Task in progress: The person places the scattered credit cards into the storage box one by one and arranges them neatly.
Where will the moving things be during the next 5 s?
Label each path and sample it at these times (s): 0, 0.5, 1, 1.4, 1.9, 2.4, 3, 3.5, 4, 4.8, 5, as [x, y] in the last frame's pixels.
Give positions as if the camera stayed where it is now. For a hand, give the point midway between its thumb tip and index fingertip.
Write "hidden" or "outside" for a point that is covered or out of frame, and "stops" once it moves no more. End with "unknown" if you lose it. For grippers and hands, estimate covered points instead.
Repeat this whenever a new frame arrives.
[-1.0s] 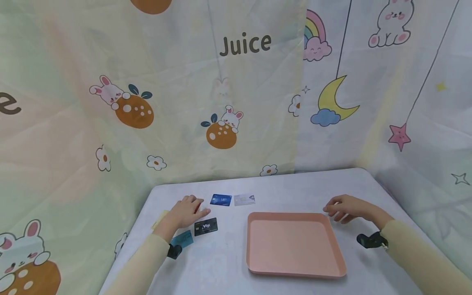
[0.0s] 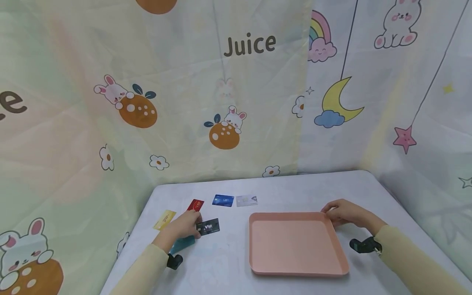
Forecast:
black VIP card: [208, 227] [208, 227] [208, 225] [210, 225] [215, 220] [222, 218] [245, 227] [267, 240] [288, 249] [309, 258] [313, 260]
left hand: [203, 232] [202, 229] [200, 223] [202, 221] [207, 218] [214, 216] [236, 223] [257, 234] [278, 244] [299, 253] [304, 254]

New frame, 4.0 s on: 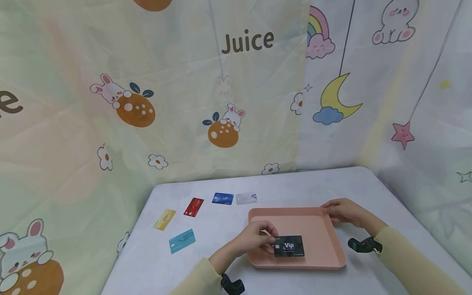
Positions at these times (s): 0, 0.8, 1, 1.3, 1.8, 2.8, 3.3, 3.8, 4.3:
black VIP card: [288, 246] [310, 255] [313, 256] [318, 256] stops
left hand: [278, 241] [299, 249] [304, 250] [307, 251] [310, 250] [301, 241] [271, 227] [248, 223] [222, 222]

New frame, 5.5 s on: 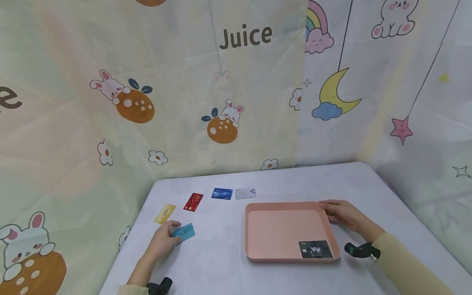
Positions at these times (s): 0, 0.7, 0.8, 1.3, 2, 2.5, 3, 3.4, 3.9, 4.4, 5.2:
teal VIP card: [182, 234] [182, 233] [183, 233] [182, 233] [186, 231] [191, 228] [198, 222] [203, 218] [221, 212] [235, 211] [261, 217]
left hand: [181, 234] [180, 235] [180, 235] [179, 236] [179, 228] [183, 225] [189, 221] [195, 217] [213, 210] [227, 208] [254, 212]

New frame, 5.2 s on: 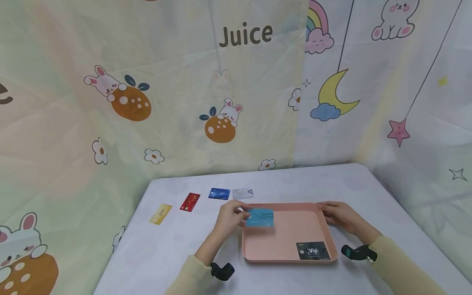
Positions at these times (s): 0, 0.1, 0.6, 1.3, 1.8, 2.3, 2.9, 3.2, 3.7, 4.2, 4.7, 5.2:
teal VIP card: [260, 218] [263, 218] [273, 222] [289, 230] [300, 232] [308, 233] stops
left hand: [252, 213] [255, 214] [266, 217] [283, 225] [292, 226] [299, 228] [302, 228] [301, 228] [300, 225] [294, 221] [283, 215] [270, 211]

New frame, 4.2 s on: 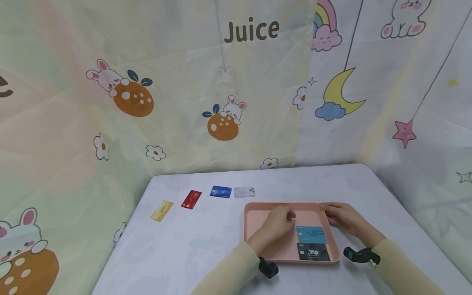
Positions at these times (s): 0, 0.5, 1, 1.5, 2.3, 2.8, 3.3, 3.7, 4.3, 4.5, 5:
left hand: [297, 221] [285, 215] [272, 210] [262, 206] [251, 204] [240, 205] [229, 205] [219, 204] [208, 205] [201, 205] [188, 208]

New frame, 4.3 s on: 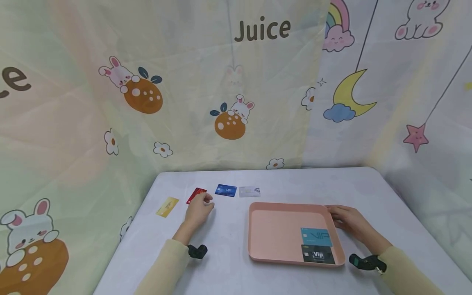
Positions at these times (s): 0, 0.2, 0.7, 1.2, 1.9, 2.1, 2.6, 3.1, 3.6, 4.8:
yellow card: [167, 206] [167, 206] [167, 206] [168, 206] [169, 206] [168, 207] [169, 207] [170, 206] [171, 206] [192, 196]
left hand: [213, 203] [206, 203] [193, 205] [181, 206] [162, 212] [160, 213] [159, 215] [159, 213] [159, 208] [181, 195]

